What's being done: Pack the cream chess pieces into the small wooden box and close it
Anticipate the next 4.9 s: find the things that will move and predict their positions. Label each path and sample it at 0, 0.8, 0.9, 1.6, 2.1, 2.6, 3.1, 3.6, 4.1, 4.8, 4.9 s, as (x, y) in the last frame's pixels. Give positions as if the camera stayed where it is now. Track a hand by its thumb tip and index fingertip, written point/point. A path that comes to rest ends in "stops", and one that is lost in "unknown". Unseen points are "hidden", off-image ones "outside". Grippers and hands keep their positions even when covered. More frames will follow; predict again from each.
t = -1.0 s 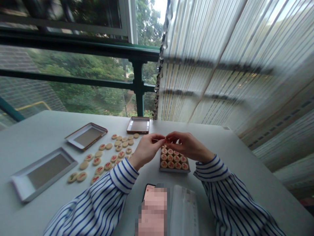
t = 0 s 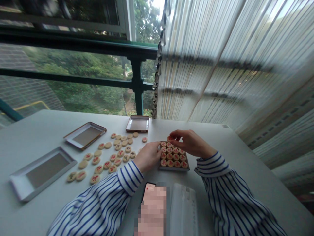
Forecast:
round cream chess piece: (169, 138) (176, 141) (176, 141) (176, 144) stops
right hand: (171, 142)/(169, 140) (176, 142)/(176, 141) (177, 142)/(176, 142) (176, 145)/(177, 145) (177, 146)/(177, 146) stops

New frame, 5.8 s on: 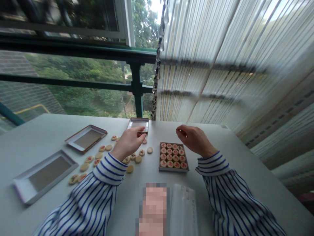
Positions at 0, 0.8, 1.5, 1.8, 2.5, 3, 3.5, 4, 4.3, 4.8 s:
round cream chess piece: (145, 141) (145, 141) (145, 141) (145, 140) (147, 138) (149, 136) (152, 135) (157, 137) (160, 138) (169, 135)
left hand: (146, 134)/(146, 128) (145, 136)/(144, 130) (147, 140)/(147, 136) (147, 140)/(148, 138) (148, 139)/(149, 137) (152, 137)/(153, 133) (154, 137)/(156, 132) (159, 139)/(161, 133) (162, 142)/(163, 135) (171, 139)/(173, 130)
right hand: (180, 132)/(178, 132) (168, 132)/(167, 132) (167, 134)/(165, 134) (165, 135)/(164, 135) (165, 135)/(164, 135) (166, 135)/(164, 134) (167, 134)/(166, 133) (175, 136)/(173, 135) (177, 137)/(174, 135) (180, 134)/(178, 136)

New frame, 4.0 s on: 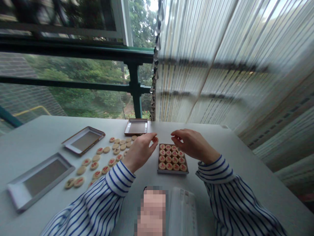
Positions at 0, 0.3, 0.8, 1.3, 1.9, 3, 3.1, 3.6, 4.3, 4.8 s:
round cream chess piece: (155, 139) (158, 140) (168, 137) stops
left hand: (157, 141)/(159, 135) (160, 144)/(162, 137) (169, 141)/(171, 131) (169, 142)/(171, 133) (171, 144)/(173, 136) (170, 139)/(173, 138) (170, 139)/(173, 138) stops

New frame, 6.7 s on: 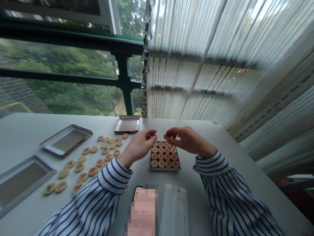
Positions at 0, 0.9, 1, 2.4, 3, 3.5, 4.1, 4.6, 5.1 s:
round cream chess piece: (166, 137) (174, 140) (173, 141) (173, 144) stops
left hand: (158, 137)/(158, 133) (155, 142)/(155, 135) stops
right hand: (169, 139)/(165, 137) (174, 142)/(174, 142) (174, 142)/(173, 143) (174, 145)/(174, 145) stops

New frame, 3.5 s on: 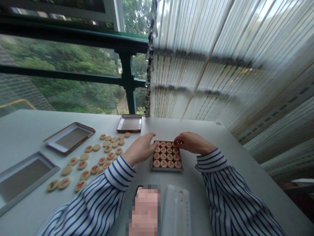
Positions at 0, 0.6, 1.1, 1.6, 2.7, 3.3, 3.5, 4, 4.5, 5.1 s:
right hand: (175, 145)/(175, 145) (178, 145)/(174, 145) (176, 145)/(175, 145) (178, 145)/(175, 146) (176, 145)/(174, 145) (177, 145)/(174, 145) (178, 145)/(174, 145) (177, 144)/(174, 145) (172, 144)/(168, 143) (172, 145)/(169, 144)

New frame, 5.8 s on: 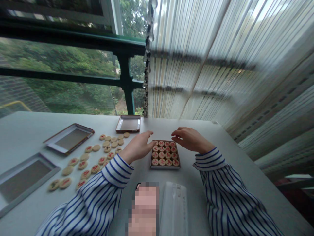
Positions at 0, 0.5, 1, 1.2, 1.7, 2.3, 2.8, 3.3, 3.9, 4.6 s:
left hand: (156, 141)/(154, 133) (150, 155)/(151, 148) (149, 164)/(151, 156) (149, 164)/(151, 156) (151, 166)/(153, 157) (149, 165)/(152, 156) (150, 165)/(153, 156) (145, 144)/(145, 141) (122, 118)/(122, 116) unknown
right hand: (173, 138)/(172, 137) (186, 159)/(183, 148) (182, 170)/(178, 155) (181, 169)/(177, 156) (181, 168)/(176, 156) (179, 167)/(175, 155) (179, 167)/(175, 155) (187, 155)/(184, 149) (183, 143)/(180, 140) (143, 127)/(144, 123)

